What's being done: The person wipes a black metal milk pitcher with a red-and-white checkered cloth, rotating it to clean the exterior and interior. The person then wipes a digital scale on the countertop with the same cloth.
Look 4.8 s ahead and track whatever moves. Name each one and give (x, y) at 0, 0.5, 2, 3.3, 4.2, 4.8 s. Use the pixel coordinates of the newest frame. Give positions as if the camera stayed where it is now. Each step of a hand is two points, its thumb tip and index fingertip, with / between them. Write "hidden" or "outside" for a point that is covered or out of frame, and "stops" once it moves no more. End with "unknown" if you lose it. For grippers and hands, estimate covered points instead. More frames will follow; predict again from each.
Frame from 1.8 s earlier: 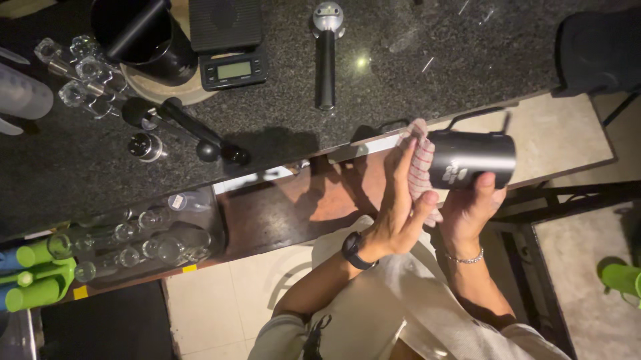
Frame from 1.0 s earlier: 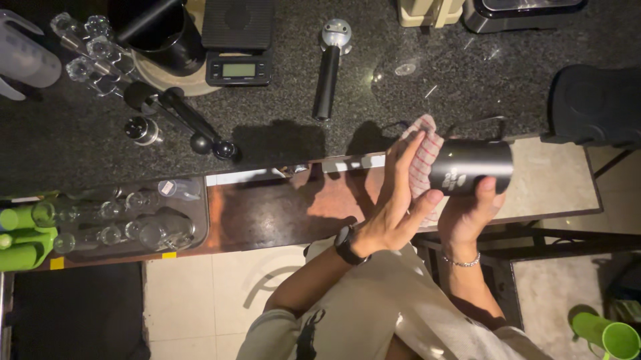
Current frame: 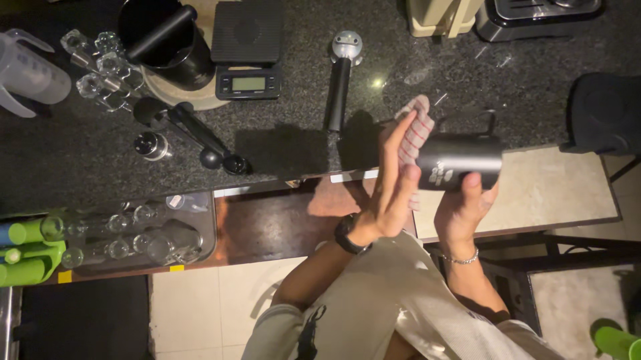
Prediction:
black metal milk pitcher: (459, 162) (450, 165) (485, 173) (475, 178) (467, 159) (458, 164)
red-and-white checkered cloth: (415, 140) (410, 146) (433, 169) (429, 163) (427, 140) (422, 140)
left hand: (415, 169)/(407, 118) (393, 162)/(406, 110) (437, 158)/(437, 129) (434, 166)/(435, 138) (436, 180)/(427, 138) (431, 180)/(413, 131)
right hand: (478, 178)/(482, 145) (463, 182)/(470, 145) (499, 189)/(507, 149) (490, 187)/(489, 152) (489, 170)/(473, 122) (470, 178)/(471, 130)

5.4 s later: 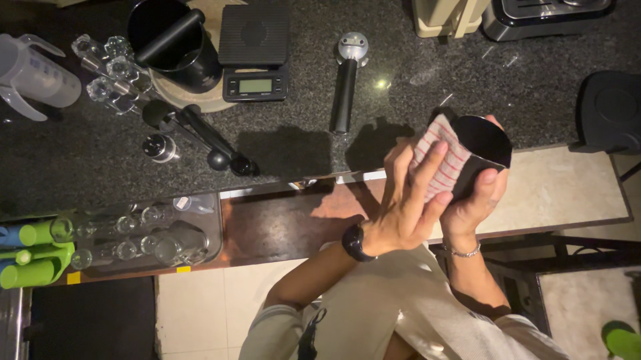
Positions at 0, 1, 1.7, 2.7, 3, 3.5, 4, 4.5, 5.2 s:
black metal milk pitcher: (477, 156) (461, 161) (478, 153) (467, 158) stops
red-and-white checkered cloth: (442, 158) (432, 143) (444, 152) (434, 149) (433, 140) (430, 143) (431, 149) (425, 154) (423, 153)
left hand: (447, 192)/(435, 143) (438, 183)/(427, 137) (447, 186)/(440, 139) (441, 185)/(429, 137) (437, 179)/(429, 132) (436, 180)/(425, 134) (436, 186)/(424, 139) (435, 184)/(420, 138) (429, 179)/(415, 130)
right hand: (497, 175)/(489, 123) (470, 173)/(468, 126) (494, 171)/(485, 124) (476, 173)/(472, 126) (469, 180)/(468, 132) (467, 173)/(465, 127) (479, 172)/(471, 125) stops

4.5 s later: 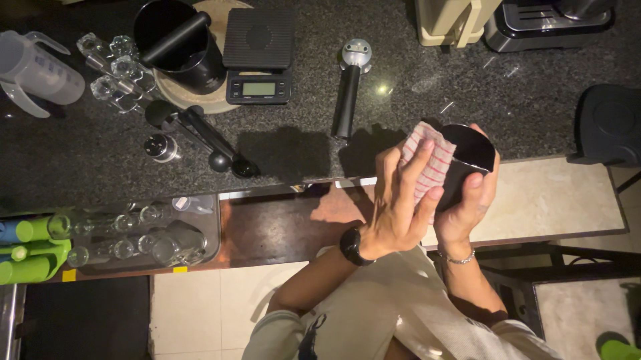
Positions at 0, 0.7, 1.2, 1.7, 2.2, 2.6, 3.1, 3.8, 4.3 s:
black metal milk pitcher: (467, 164) (466, 164) (476, 157) (445, 172) (446, 168) (431, 151) (406, 159) (405, 148) (391, 153)
red-and-white checkered cloth: (429, 160) (427, 158) (431, 160) (389, 136) (411, 138) (435, 106) (443, 136) (445, 148) (417, 151)
left hand: (438, 190)/(425, 144) (433, 184)/(420, 136) (435, 188)/(427, 139) (384, 144)/(375, 108) (396, 140)/(399, 120) (445, 189)/(398, 125) (418, 182)/(390, 131) (401, 165)/(387, 125) (392, 162)/(373, 124)
right hand: (481, 177)/(473, 132) (485, 178)/(476, 131) (498, 174)/(495, 124) (446, 188)/(461, 133) (461, 177)/(458, 123) (481, 158)/(473, 115) (458, 153)/(454, 111) (423, 168)/(458, 129) (408, 175)/(432, 123)

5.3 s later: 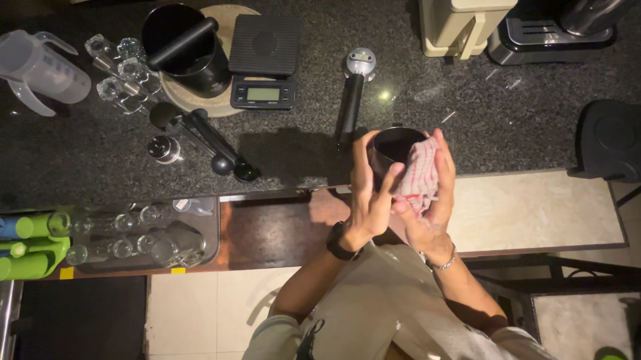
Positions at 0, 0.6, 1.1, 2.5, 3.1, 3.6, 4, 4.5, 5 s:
black metal milk pitcher: (396, 161) (403, 168) (398, 164) (412, 175) (397, 169) (398, 169) (395, 166) (401, 174) (406, 180)
red-and-white checkered cloth: (419, 174) (439, 165) (424, 173) (448, 164) (431, 179) (437, 159) (438, 160) (446, 168) (457, 164)
left hand: (400, 164)/(383, 131) (411, 174)/(393, 136) (409, 170)/(390, 131) (421, 182)/(402, 141) (416, 185)/(386, 137) (415, 175)/(380, 132) (416, 172)/(379, 129) (419, 173)/(389, 130) (432, 187)/(393, 145)
right hand: (395, 204)/(442, 149) (404, 195)/(460, 140) (423, 218)/(447, 147) (434, 188)/(465, 145) (412, 206)/(441, 158) (477, 163)/(448, 138) (441, 160)/(436, 137) (448, 167)/(453, 142) (460, 166)/(459, 144)

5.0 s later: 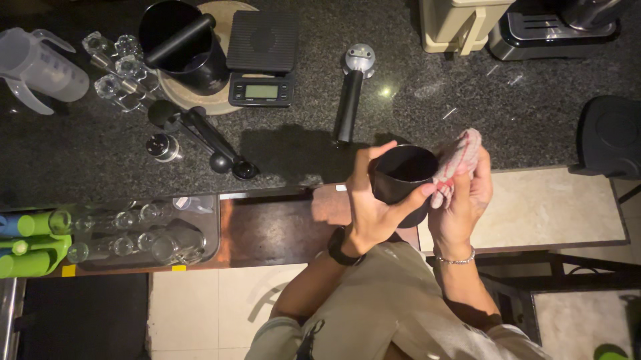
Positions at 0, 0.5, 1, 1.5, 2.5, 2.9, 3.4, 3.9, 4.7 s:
red-and-white checkered cloth: (457, 164) (453, 168) (446, 172) (457, 165) (451, 171) (456, 167) (466, 164) (457, 168) (455, 170)
right hand: (460, 166)/(460, 143) (455, 169)/(461, 144) (448, 172)/(454, 146) (458, 166)/(463, 141) (455, 170)/(459, 147) (460, 168)/(461, 146) (466, 166)/(470, 145) (460, 166)/(463, 146) (454, 168)/(463, 143)

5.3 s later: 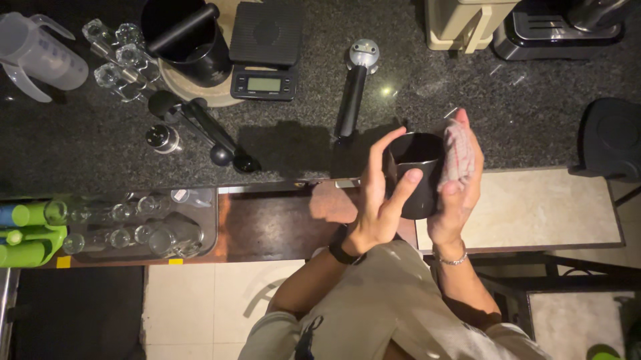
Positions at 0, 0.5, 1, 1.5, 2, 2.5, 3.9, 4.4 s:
black metal milk pitcher: (416, 172) (408, 167) (401, 160) (392, 157) (400, 161) (397, 163) (424, 204) (415, 209)
red-and-white checkered cloth: (456, 156) (445, 158) (425, 168) (418, 179) (429, 179) (425, 182) (453, 212) (441, 215)
left hand: (416, 174)/(398, 132) (416, 169)/(390, 130) (394, 164)/(389, 132) (394, 156)/(372, 124) (414, 164)/(380, 124) (409, 165)/(381, 132) (432, 203)/(419, 174) (421, 205)/(412, 179)
right hand: (454, 186)/(462, 128) (434, 188)/(464, 130) (434, 187)/(448, 135) (443, 196)/(434, 137) (433, 182)/(439, 143) (429, 197)/(442, 142) (449, 232)/(464, 188) (437, 235)/(455, 187)

